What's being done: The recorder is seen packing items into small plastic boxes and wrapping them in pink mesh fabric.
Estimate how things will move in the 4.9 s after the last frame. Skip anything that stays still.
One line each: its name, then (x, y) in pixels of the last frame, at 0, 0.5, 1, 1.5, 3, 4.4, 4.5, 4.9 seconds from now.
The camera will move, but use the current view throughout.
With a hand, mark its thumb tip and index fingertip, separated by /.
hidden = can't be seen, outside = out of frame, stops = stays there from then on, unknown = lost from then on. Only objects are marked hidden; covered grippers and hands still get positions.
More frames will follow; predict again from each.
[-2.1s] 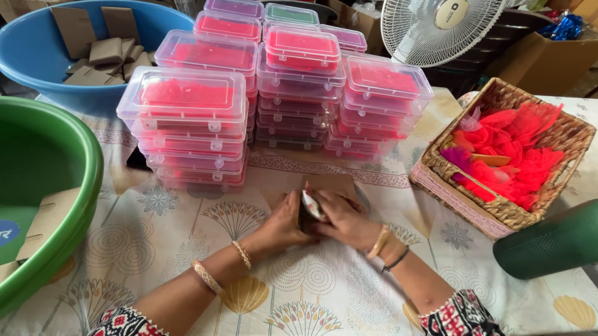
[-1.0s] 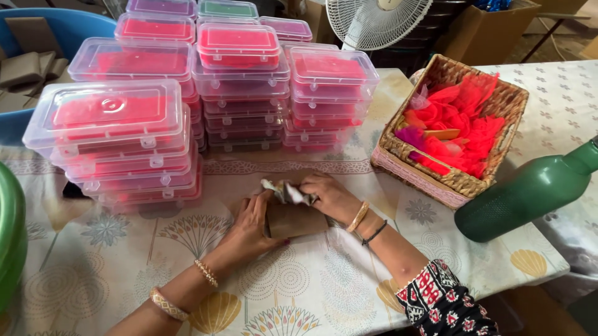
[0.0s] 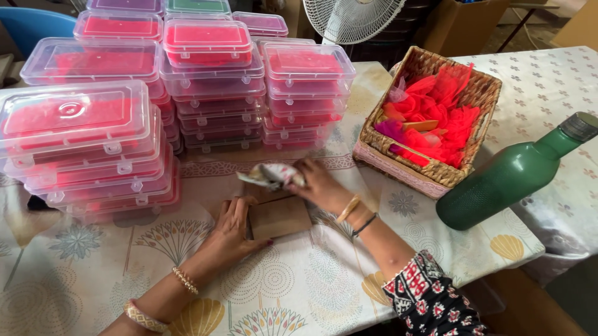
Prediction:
patterned wiping cloth: (273, 175) (273, 172) (288, 158) (279, 169) (303, 174) (297, 208) (301, 204) (296, 182)
flat brown box base: (266, 191) (272, 187) (275, 181) (261, 185) (262, 185) (259, 181) stops
left hand: (270, 245)/(254, 202) (265, 205)/(252, 163) (267, 198)/(257, 166) (248, 188)/(246, 163) (260, 189)/(253, 166) (278, 234)/(275, 182) (277, 233)/(274, 183) (289, 251)/(289, 216)
right hand: (292, 190)/(292, 170) (291, 182)/(288, 166) (294, 173)/(289, 156) (280, 196)/(274, 194) (312, 177)/(310, 172) (313, 215)/(300, 207) (318, 206)/(306, 200) (308, 186)/(307, 174)

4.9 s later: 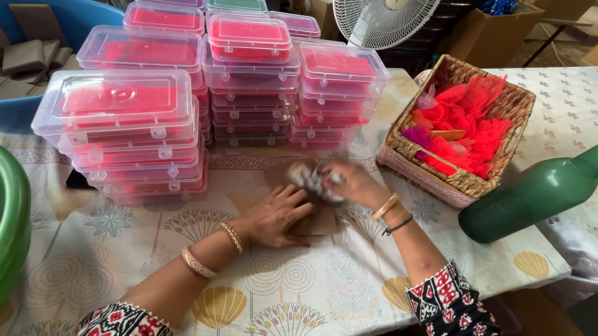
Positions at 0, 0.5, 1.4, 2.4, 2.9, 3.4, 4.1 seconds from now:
patterned wiping cloth: (316, 181) (346, 173) (335, 192) (298, 180) (337, 164) (316, 175) (311, 164)
flat brown box lid: (310, 218) (310, 190) (308, 186) (295, 195) (301, 193) stops
left hand: (307, 247)/(308, 213) (302, 196)/(295, 192) (303, 203)/(303, 176) (293, 187)/(285, 170) (299, 212)/(290, 176) (299, 211)/(290, 173) (297, 177)/(315, 191)
right hand: (327, 186)/(327, 174) (345, 163)/(359, 166) (323, 192)/(319, 172) (300, 192)/(300, 169) (337, 165)/(345, 164) (318, 180)/(317, 169) (310, 190)/(313, 160)

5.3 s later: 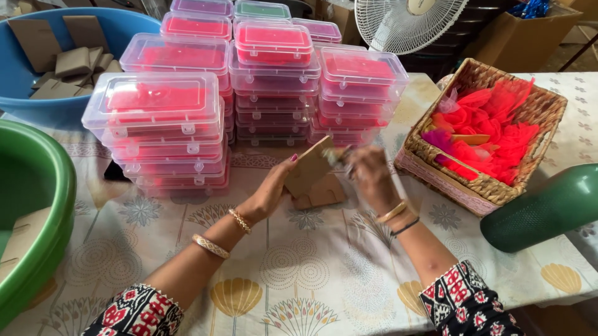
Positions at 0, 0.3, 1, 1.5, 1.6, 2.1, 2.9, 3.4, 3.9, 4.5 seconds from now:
patterned wiping cloth: (342, 159) (321, 198) (327, 197) (373, 187) (375, 187) (350, 204) (344, 209) (361, 177) (369, 168) (455, 170)
flat brown box lid: (309, 166) (298, 153) (296, 154) (317, 193) (318, 195) (321, 191) (322, 184) (318, 193) stops
left hand: (291, 160)/(308, 163) (289, 161)/(291, 152) (284, 162)/(287, 158) (312, 210)/(313, 178) (311, 217)/(315, 183) (309, 214)/(320, 178) (308, 197)/(313, 173) (312, 194)/(310, 175) (306, 194)/(302, 175) (304, 195)/(302, 176)
right hand: (343, 171)/(344, 166) (320, 198)/(317, 179) (328, 213)/(324, 197) (363, 166)/(365, 178) (364, 163)/(368, 171) (333, 191)/(338, 173) (325, 198)/(336, 183) (354, 164)/(359, 157) (359, 167)/(363, 155) (446, 165)/(452, 151)

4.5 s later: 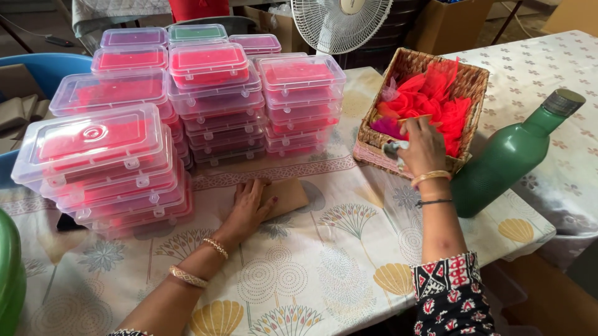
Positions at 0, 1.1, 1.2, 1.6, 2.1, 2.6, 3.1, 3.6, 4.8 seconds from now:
magenta mesh fabric: (386, 127) (396, 112) (379, 127) (293, 196) (300, 198) (304, 187) (299, 173) (291, 206) (289, 254)
left hand: (273, 201)/(268, 183) (275, 200)/(270, 183) (277, 201)/(270, 182) (277, 195)/(279, 181) (291, 216)/(293, 184) (284, 204)/(279, 176) (254, 182)/(254, 173) (275, 191)/(280, 182) (305, 212)/(304, 182)
right hand: (403, 146)/(405, 132) (411, 117)/(415, 115) (393, 127)/(395, 123) (300, 182)/(301, 176) (308, 176)/(315, 172) (323, 160)/(327, 156) (356, 142)/(363, 137) (296, 200)/(295, 165) (311, 204)/(301, 198)

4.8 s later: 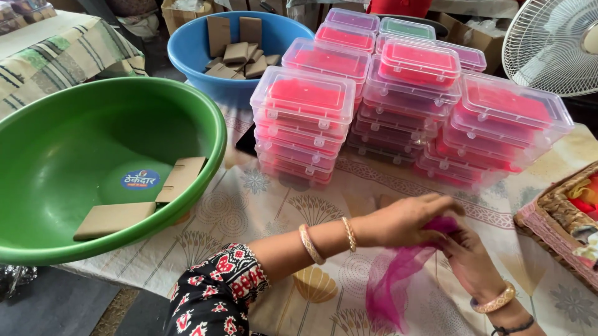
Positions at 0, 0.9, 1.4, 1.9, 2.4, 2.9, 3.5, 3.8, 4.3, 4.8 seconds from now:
flat brown box lid: (398, 213) (398, 213) (398, 213) (398, 213) (411, 216) (428, 220) (467, 223) (472, 222) (487, 220) (487, 220)
magenta mesh fabric: (400, 269) (394, 254) (409, 246) (408, 237) (402, 220) (394, 228) (397, 229) (397, 230) (411, 231) (408, 235)
left hand: (444, 241)/(459, 212) (430, 217)/(432, 208) (399, 173)/(397, 168) (410, 188)/(413, 183) (401, 233)/(419, 214) (404, 243)/(427, 220) (407, 251)/(436, 219) (406, 260)/(435, 224) (406, 244)/(428, 221) (398, 234)/(408, 224)
right hand: (438, 235)/(429, 224) (423, 240)/(424, 217) (429, 230)/(435, 208) (432, 228)/(427, 206) (453, 220)/(453, 197) (428, 228)/(433, 200) (489, 234)/(486, 212) (422, 242)/(428, 209) (457, 233)/(451, 224) (429, 241)/(427, 235)

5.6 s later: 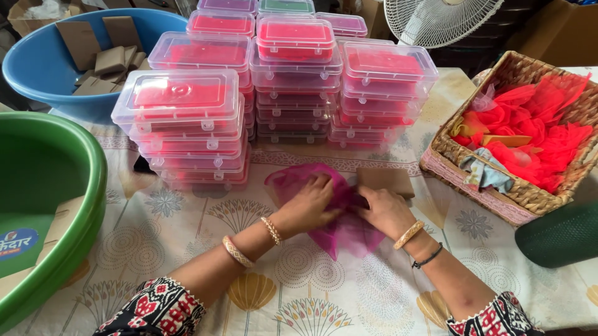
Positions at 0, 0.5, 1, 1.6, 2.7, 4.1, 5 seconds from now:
flat brown box lid: (385, 181) (385, 181) (382, 181) (386, 183) (384, 182) (302, 187) (324, 197)
flat brown box base: hidden hidden hidden hidden hidden (315, 186) (331, 200)
magenta mesh fabric: (327, 205) (325, 203) (320, 216) (321, 214) (321, 214) (322, 229) (325, 214)
left hand: (342, 215)/(337, 181) (334, 259)/(351, 202) (347, 235)/(345, 224) (342, 235)/(350, 197) (336, 229)/(350, 198) (342, 234)/(354, 209) (349, 260)/(357, 253)
right hand: (351, 208)/(353, 192) (370, 183)/(376, 180) (384, 179)/(384, 167) (382, 205)/(380, 171) (388, 201)/(385, 171) (324, 190)/(322, 170) (347, 206)/(338, 185)

